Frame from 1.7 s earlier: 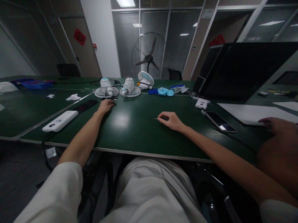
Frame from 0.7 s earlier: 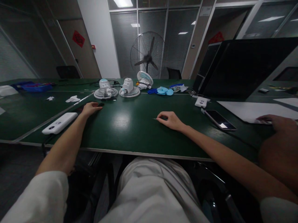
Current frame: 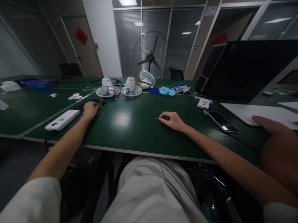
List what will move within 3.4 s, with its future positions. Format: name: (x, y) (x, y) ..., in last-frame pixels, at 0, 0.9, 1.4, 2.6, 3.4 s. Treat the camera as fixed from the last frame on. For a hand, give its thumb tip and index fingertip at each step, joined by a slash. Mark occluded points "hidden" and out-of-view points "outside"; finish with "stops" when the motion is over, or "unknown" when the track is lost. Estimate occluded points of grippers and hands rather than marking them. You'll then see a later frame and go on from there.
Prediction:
left hand: (99, 107)/(99, 107) (104, 102)/(102, 102) (105, 102)/(103, 102) (105, 103)/(102, 103) (96, 102)/(98, 97)

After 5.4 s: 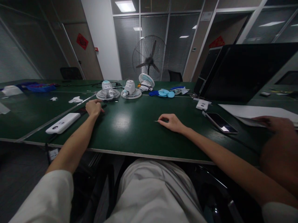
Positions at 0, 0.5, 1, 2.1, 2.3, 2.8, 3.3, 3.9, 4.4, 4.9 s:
small screwdriver with dark green handle: (162, 120) (163, 120) (163, 120) (163, 121) (163, 120) (162, 121) (170, 131) stops
right hand: (159, 122)/(159, 122) (159, 122)/(158, 122) (159, 122)/(158, 122) (159, 122)/(158, 122) (159, 120)/(159, 122) (162, 117)/(160, 122) (169, 115)/(166, 117) (173, 117)/(166, 116) (173, 120)/(172, 124) (169, 114)/(164, 112)

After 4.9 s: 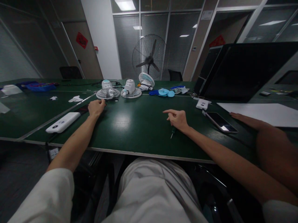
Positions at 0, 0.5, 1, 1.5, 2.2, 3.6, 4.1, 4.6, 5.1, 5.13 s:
small screwdriver with dark green handle: (173, 131) (173, 131) (173, 131) (173, 131) (173, 131) (166, 119) (166, 120) (164, 119) (166, 118) (166, 118)
small black plastic part: hidden hidden hidden hidden (105, 107) (152, 121) stops
left hand: (104, 100)/(104, 105) (104, 100)/(104, 105) (104, 100)/(104, 105) (105, 104)/(103, 103) (106, 107)/(105, 105) (155, 125)/(156, 122) (153, 123)/(154, 121) stops
right hand: (169, 113)/(164, 111) (170, 111)/(166, 106) (172, 114)/(164, 108) (172, 112)/(163, 107) (174, 120)/(165, 120) (162, 123)/(160, 120) (163, 122)/(161, 122) (160, 121)/(157, 120) stops

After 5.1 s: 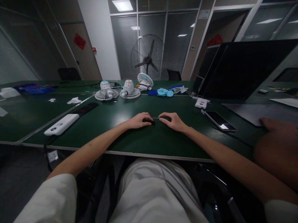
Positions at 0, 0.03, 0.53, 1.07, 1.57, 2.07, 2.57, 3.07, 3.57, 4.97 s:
small black plastic part: (150, 121) (150, 121) (107, 109) (100, 107) (100, 108) (100, 108) (100, 108) (100, 108) (99, 108) (146, 120)
left hand: (151, 125)/(154, 123) (151, 124)/(154, 122) (109, 109)/(109, 108) (100, 109)/(99, 107) (95, 108)/(95, 108) (98, 105)/(99, 103) (101, 105)/(100, 104) (101, 106)/(100, 106) (100, 107)/(99, 106) (150, 123)/(151, 121)

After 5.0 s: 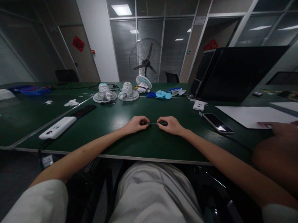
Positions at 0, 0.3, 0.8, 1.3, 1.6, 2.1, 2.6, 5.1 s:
small black plastic part: (145, 123) (145, 124) (145, 123) (145, 123) (145, 124) (147, 127) (99, 110) (99, 110)
left hand: (148, 126)/(149, 124) (149, 127)/(149, 125) (149, 127)/(149, 125) (149, 127)/(149, 125) (149, 127)/(149, 125) (149, 131)/(152, 128) (103, 110)/(102, 109) (99, 107)/(97, 107)

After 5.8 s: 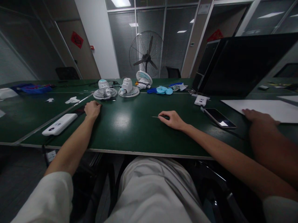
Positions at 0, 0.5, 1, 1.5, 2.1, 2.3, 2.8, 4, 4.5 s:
left hand: (101, 106)/(99, 106) (100, 104)/(98, 105) (101, 105)/(98, 105) (105, 105)/(103, 105) (151, 119)/(152, 119) (151, 120)/(152, 120) (151, 120)/(151, 120) (151, 120)/(154, 113) (153, 122)/(155, 122)
right hand: (160, 118)/(158, 119) (160, 119)/(158, 119) (160, 119)/(158, 119) (160, 119)/(158, 119) (158, 121)/(156, 120) (158, 122)/(155, 120) (158, 120)/(157, 120) (160, 113)/(160, 113) (161, 112)/(161, 112)

